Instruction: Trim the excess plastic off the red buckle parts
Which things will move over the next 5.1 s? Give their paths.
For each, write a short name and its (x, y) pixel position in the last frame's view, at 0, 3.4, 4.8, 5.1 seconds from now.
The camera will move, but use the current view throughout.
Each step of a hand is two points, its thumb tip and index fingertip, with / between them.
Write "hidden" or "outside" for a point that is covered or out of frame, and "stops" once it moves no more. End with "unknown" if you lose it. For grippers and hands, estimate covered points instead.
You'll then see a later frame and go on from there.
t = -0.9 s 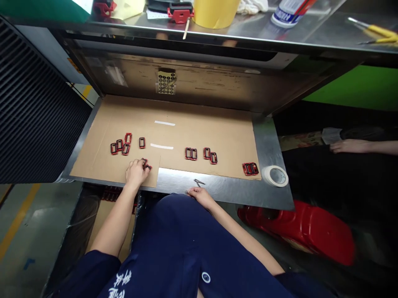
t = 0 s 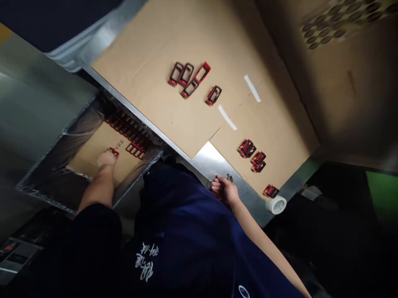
left hand: (117, 154)/(112, 154) (171, 180)/(166, 178) (162, 177)/(157, 174) (162, 177)/(157, 176)
right hand: (217, 176)/(216, 180) (248, 192)/(245, 191) stops

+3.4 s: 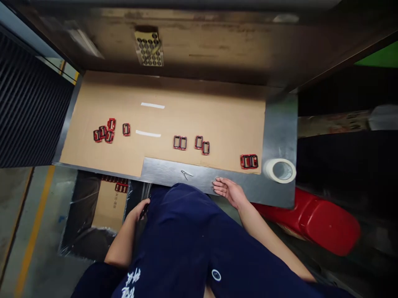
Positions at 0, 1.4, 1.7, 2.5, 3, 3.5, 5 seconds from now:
red and black plastic buckle frame: (254, 161) (254, 161) (254, 161) (253, 159) (181, 170) (170, 192) (169, 191)
red and black plastic buckle frame: (245, 161) (245, 161) (245, 161) (245, 159) (172, 175) (161, 193) (154, 196)
left hand: (154, 203)/(153, 204) (149, 204)/(145, 203) (148, 204)/(145, 205) (169, 184)/(170, 182) (182, 169)/(181, 162) (168, 178)/(173, 179) (167, 204)/(174, 187)
right hand: (219, 180)/(217, 180) (218, 180)/(216, 181) (217, 180)/(215, 181) (243, 163)/(258, 159) (173, 192)/(187, 166) (160, 212)/(169, 171) (177, 214)/(178, 175)

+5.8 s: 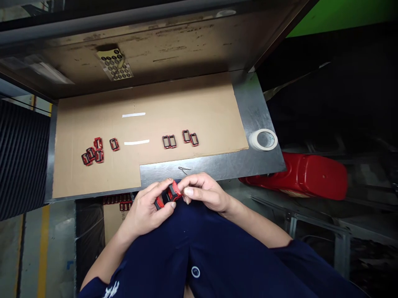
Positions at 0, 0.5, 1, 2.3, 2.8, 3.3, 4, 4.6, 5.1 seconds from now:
red and black plastic buckle frame: (173, 192) (174, 193) (170, 185) (168, 186) (173, 183) (175, 187) (178, 186) (173, 186) (168, 182)
red and black plastic buckle frame: (160, 202) (157, 201) (148, 197) (160, 197) (163, 197) (164, 197) (164, 199) (162, 197) (158, 194)
left hand: (171, 202)/(174, 179) (168, 200)/(169, 179) (150, 185)/(151, 178) (174, 194)/(161, 170) (173, 189)/(154, 184) (172, 190)/(159, 184) (179, 195)/(159, 175) (181, 195)/(158, 166) (172, 192)/(156, 162)
right hand: (184, 191)/(177, 194) (178, 204)/(181, 201) (176, 203)/(176, 199) (174, 198)/(169, 179) (171, 192)/(167, 182) (173, 193)/(169, 185) (174, 187)/(168, 171) (175, 182)/(167, 171) (175, 187)/(169, 178)

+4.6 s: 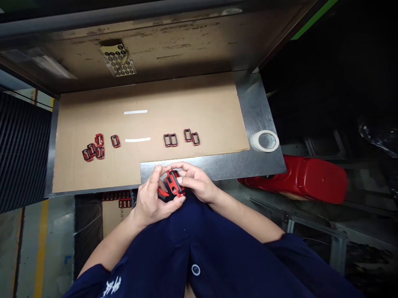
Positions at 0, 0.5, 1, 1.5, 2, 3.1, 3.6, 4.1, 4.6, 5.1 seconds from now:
red and black plastic buckle frame: (173, 184) (169, 180) (169, 183) (157, 187) (158, 188) (168, 193) (172, 196) stops
red and black plastic buckle frame: (162, 194) (159, 191) (158, 191) (147, 197) (146, 198) (153, 201) (157, 206) stops
small metal clippers: hidden hidden hidden (184, 167) (187, 167) (179, 214) (187, 199) stops
left hand: (181, 193)/(160, 163) (173, 190)/(157, 159) (175, 195)/(165, 168) (160, 204)/(154, 168) (160, 207)/(153, 168) (170, 206)/(164, 175) (173, 207)/(169, 178) (173, 206)/(168, 178) (174, 206)/(170, 177) (176, 210)/(170, 178)
right hand: (176, 180)/(169, 168) (176, 185)/(170, 176) (176, 179)/(171, 173) (180, 174)/(185, 165) (184, 169)/(186, 168) (187, 222)/(185, 220) (185, 209)/(186, 207) (182, 211)/(182, 208) stops

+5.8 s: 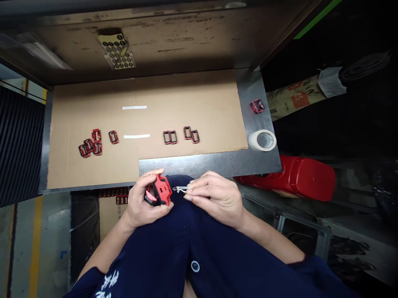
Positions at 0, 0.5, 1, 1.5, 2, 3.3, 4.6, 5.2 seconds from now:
red and black plastic buckle frame: (163, 190) (159, 191) (164, 193) (164, 189) (165, 187) (162, 186) (122, 201) (119, 175)
red and black plastic buckle frame: (151, 197) (148, 201) (152, 200) (153, 200) (154, 197) (150, 197) (107, 218) (121, 203)
small metal clippers: (182, 189) (184, 165) stops
left hand: (171, 201)/(158, 176) (169, 206)/(150, 181) (173, 206)/(157, 181) (173, 206)/(156, 170) (172, 203)/(158, 167) (165, 200)/(154, 171) (116, 215)/(117, 200) (120, 181)/(117, 175)
right hand: (187, 193)/(187, 194) (184, 168)/(185, 168) (175, 196)/(168, 190) (173, 207)/(164, 199) (173, 205)/(168, 194) (170, 203)/(169, 191) (115, 196)/(122, 188) (135, 181)/(141, 179)

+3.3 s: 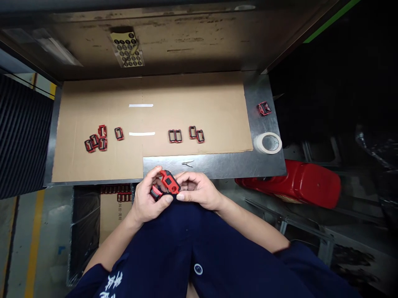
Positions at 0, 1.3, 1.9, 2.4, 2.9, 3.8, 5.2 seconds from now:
red and black plastic buckle frame: (169, 182) (127, 195) (123, 172) stops
red and black plastic buckle frame: (156, 192) (112, 212) (127, 198) (139, 186) (165, 193) (188, 196) (184, 189)
left hand: (171, 196)/(161, 167) (122, 209)/(122, 194) (124, 178)/(121, 172) (135, 167)/(139, 169) (155, 191)/(169, 174) (183, 204)/(191, 173) (177, 193)/(180, 169)
right hand: (177, 198)/(175, 186) (121, 190)/(128, 183) (140, 177)/(146, 176) (140, 201)/(147, 191) (163, 210)/(166, 190) (197, 197)/(190, 204) (185, 206)/(184, 207)

